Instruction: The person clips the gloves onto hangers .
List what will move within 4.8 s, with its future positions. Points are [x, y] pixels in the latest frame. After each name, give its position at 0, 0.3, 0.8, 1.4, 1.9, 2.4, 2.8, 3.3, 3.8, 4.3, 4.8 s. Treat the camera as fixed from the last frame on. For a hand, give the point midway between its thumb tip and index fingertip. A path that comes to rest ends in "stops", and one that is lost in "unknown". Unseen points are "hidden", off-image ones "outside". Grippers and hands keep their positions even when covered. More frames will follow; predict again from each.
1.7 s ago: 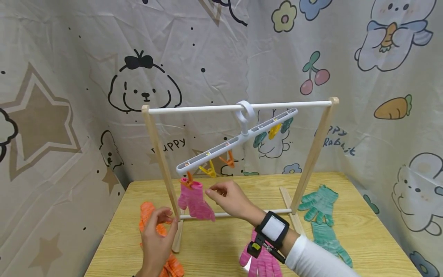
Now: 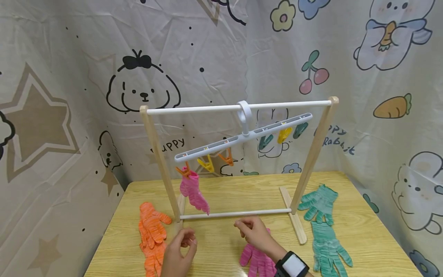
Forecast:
left hand: [194, 231] [197, 234] [205, 243] [212, 250] [213, 251] [211, 251] [212, 251] [212, 250] [211, 248] [215, 241] [218, 238]
right hand: [229, 220] [234, 224] [245, 225] [258, 233] [261, 242] [262, 242] [263, 243] [262, 243] [261, 243] [260, 241] [257, 237]

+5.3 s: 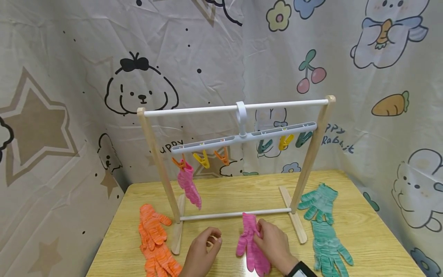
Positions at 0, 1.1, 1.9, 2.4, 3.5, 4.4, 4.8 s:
pink knit glove: [252, 243] [244, 229] [239, 226] [237, 222] [234, 222] stops
left hand: [219, 232] [221, 220] [224, 201] [213, 188] [203, 169] [197, 157] [196, 153]
right hand: [251, 231] [244, 219] [239, 216] [237, 213] [234, 212] stops

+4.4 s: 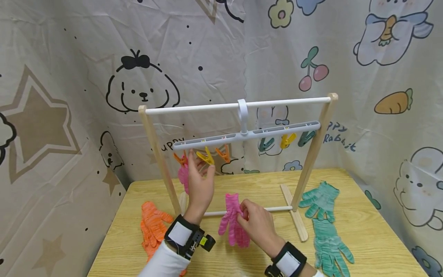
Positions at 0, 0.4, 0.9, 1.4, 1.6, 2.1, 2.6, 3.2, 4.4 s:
pink knit glove: [234, 221] [233, 221] [229, 218] [222, 204] [219, 200] [216, 196] [216, 193] [216, 192] [215, 189]
left hand: [198, 155] [197, 151] [205, 150] stops
right hand: [234, 211] [234, 211] [230, 208] [223, 195] [220, 192] [217, 186] [217, 185] [216, 182] [215, 177]

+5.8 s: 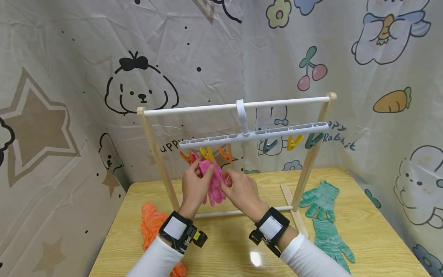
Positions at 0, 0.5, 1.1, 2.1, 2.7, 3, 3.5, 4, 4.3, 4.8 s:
left hand: [206, 160] [203, 167] [206, 179] [203, 201] [208, 223] [208, 231] [209, 238] [209, 241] [205, 241] [199, 242]
right hand: [218, 180] [222, 189] [225, 198] [233, 213] [238, 227] [238, 235] [239, 244] [238, 248] [236, 250] [233, 252]

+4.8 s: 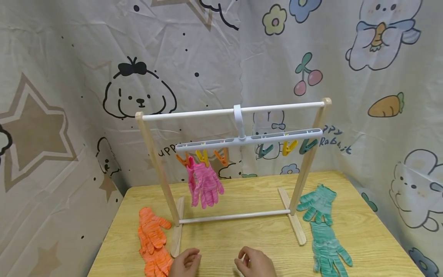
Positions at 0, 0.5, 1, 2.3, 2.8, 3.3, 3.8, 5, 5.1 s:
orange knit glove: [158, 263] [158, 263] [158, 263] [158, 267] [156, 268] [154, 264] hidden [156, 253] [158, 252]
left hand: [197, 246] [188, 249] [172, 246] [153, 255] [153, 259] [150, 261] unknown
right hand: [231, 256] [229, 259] [226, 257] [217, 259] [216, 258] [216, 257] [216, 256] [218, 240] [218, 238]

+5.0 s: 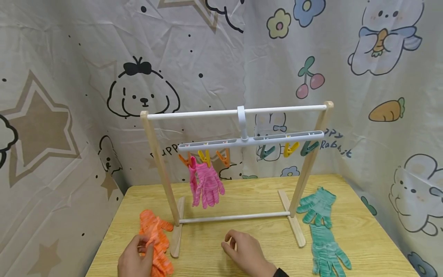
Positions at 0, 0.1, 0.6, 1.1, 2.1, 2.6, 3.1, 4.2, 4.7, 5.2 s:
orange knit glove: [158, 251] [160, 249] [168, 244] [177, 244] [193, 242] [202, 237] [210, 231] [218, 216] [220, 209] [219, 207]
left hand: [149, 238] [151, 236] [162, 233] [171, 233] [187, 230] [195, 224] [201, 220] [209, 204] [210, 199] [209, 197]
right hand: [218, 239] [219, 238] [222, 234] [225, 232] [229, 225] [229, 223] [230, 219] [228, 183] [224, 166] [217, 158]

